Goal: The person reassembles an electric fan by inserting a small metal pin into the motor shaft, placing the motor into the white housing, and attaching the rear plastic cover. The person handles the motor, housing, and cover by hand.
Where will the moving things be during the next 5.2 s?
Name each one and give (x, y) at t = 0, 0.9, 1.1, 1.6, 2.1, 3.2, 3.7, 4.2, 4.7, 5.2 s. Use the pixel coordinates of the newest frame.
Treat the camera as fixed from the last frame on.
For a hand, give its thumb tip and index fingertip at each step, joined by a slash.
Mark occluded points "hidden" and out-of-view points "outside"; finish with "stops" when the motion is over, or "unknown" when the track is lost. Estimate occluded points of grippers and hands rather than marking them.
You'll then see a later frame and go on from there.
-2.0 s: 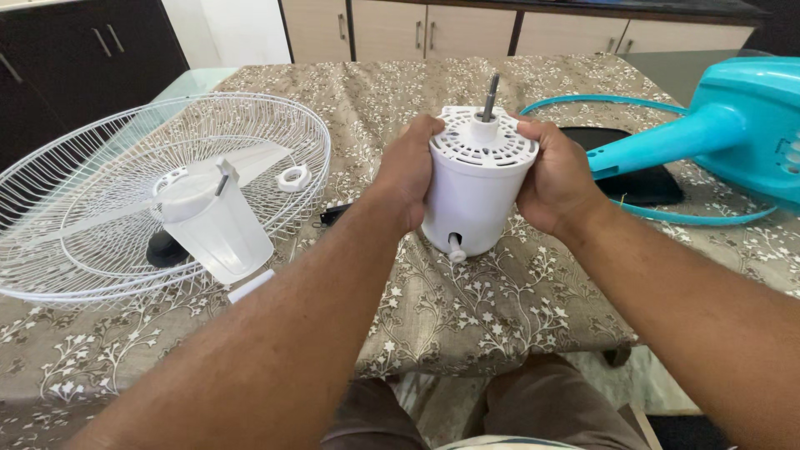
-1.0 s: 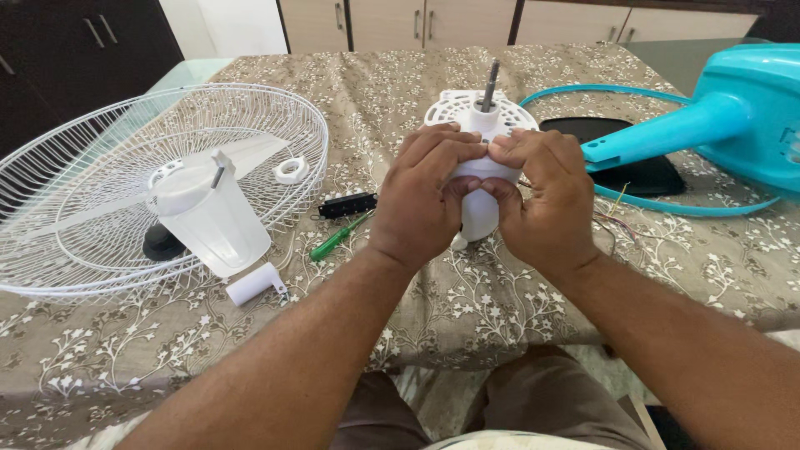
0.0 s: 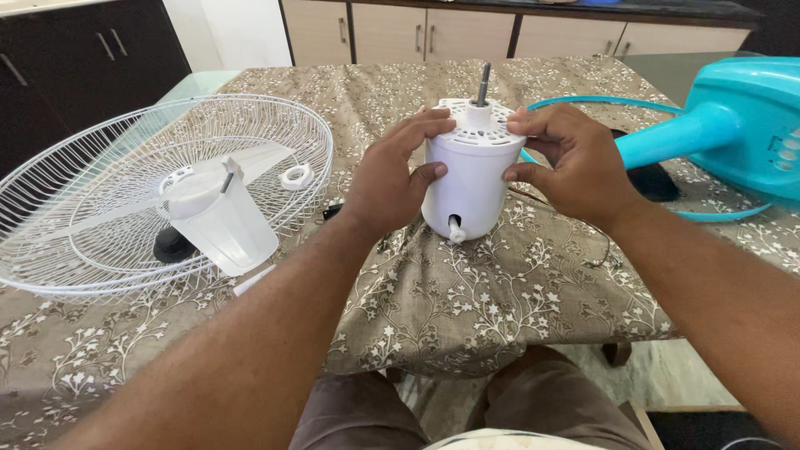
white fan motor housing with shaft: (470, 175) (479, 175) (530, 168) (558, 179) (482, 190) (487, 189) (485, 180) (473, 166) (459, 164) (451, 173)
left hand: (444, 170)/(452, 125) (432, 107)/(455, 140) (464, 165)/(456, 186) (501, 153)/(470, 178) (417, 153)/(447, 170) (453, 151)/(415, 185) (455, 136)/(443, 172) (453, 155)/(412, 159) (456, 202)/(420, 168) (421, 216)/(408, 194)
right hand: (507, 174)/(512, 131) (521, 113)/(489, 127) (591, 148)/(548, 145) (628, 161)/(582, 146) (577, 147)/(505, 153) (574, 160)/(566, 160) (566, 181)/(548, 198) (536, 165)/(526, 207) (505, 187)/(496, 211) (476, 213)/(460, 232)

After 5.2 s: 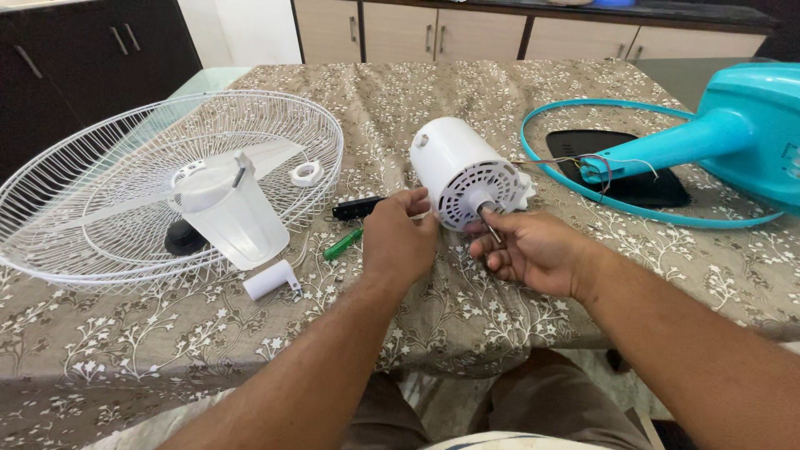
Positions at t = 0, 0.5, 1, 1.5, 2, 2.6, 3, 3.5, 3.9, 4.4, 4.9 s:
left hand: (435, 214)/(422, 192) (365, 249)/(367, 239) (332, 286)/(328, 272) (365, 256)/(364, 245) (373, 252)/(380, 230) (373, 253)/(381, 251) (386, 255)/(379, 240) (396, 241)/(381, 239) (451, 243)/(445, 229) (533, 252)/(530, 239) (485, 237)/(476, 223)
right hand: (490, 213)/(473, 231) (462, 188)/(468, 204) (385, 255)/(388, 241) (376, 256)/(392, 240) (386, 258)/(398, 251) (401, 227)/(410, 227) (400, 230)/(408, 228) (399, 232)/(397, 231) (447, 232)/(422, 220) (530, 232)/(505, 228) (578, 225)/(561, 228)

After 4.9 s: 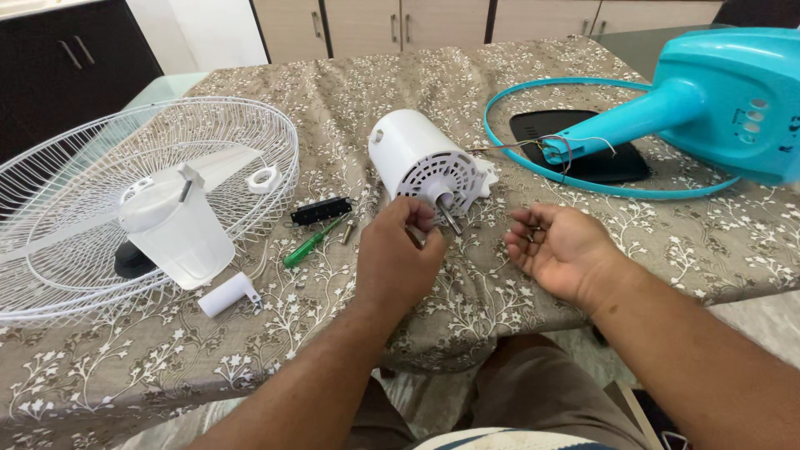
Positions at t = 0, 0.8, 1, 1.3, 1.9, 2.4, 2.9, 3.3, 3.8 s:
left hand: (437, 234)/(429, 220) (440, 242)/(434, 238) (441, 241)/(435, 237) (441, 242)/(436, 238) (442, 246)/(434, 226) (441, 244)/(434, 236) stops
right hand: (536, 212)/(520, 217) (481, 219)/(491, 216) (533, 189)/(544, 188) (564, 213)/(571, 209) (592, 217)/(594, 204) (584, 217)/(592, 212) (585, 219)/(597, 211) (586, 219)/(579, 201) (587, 202)/(594, 199)

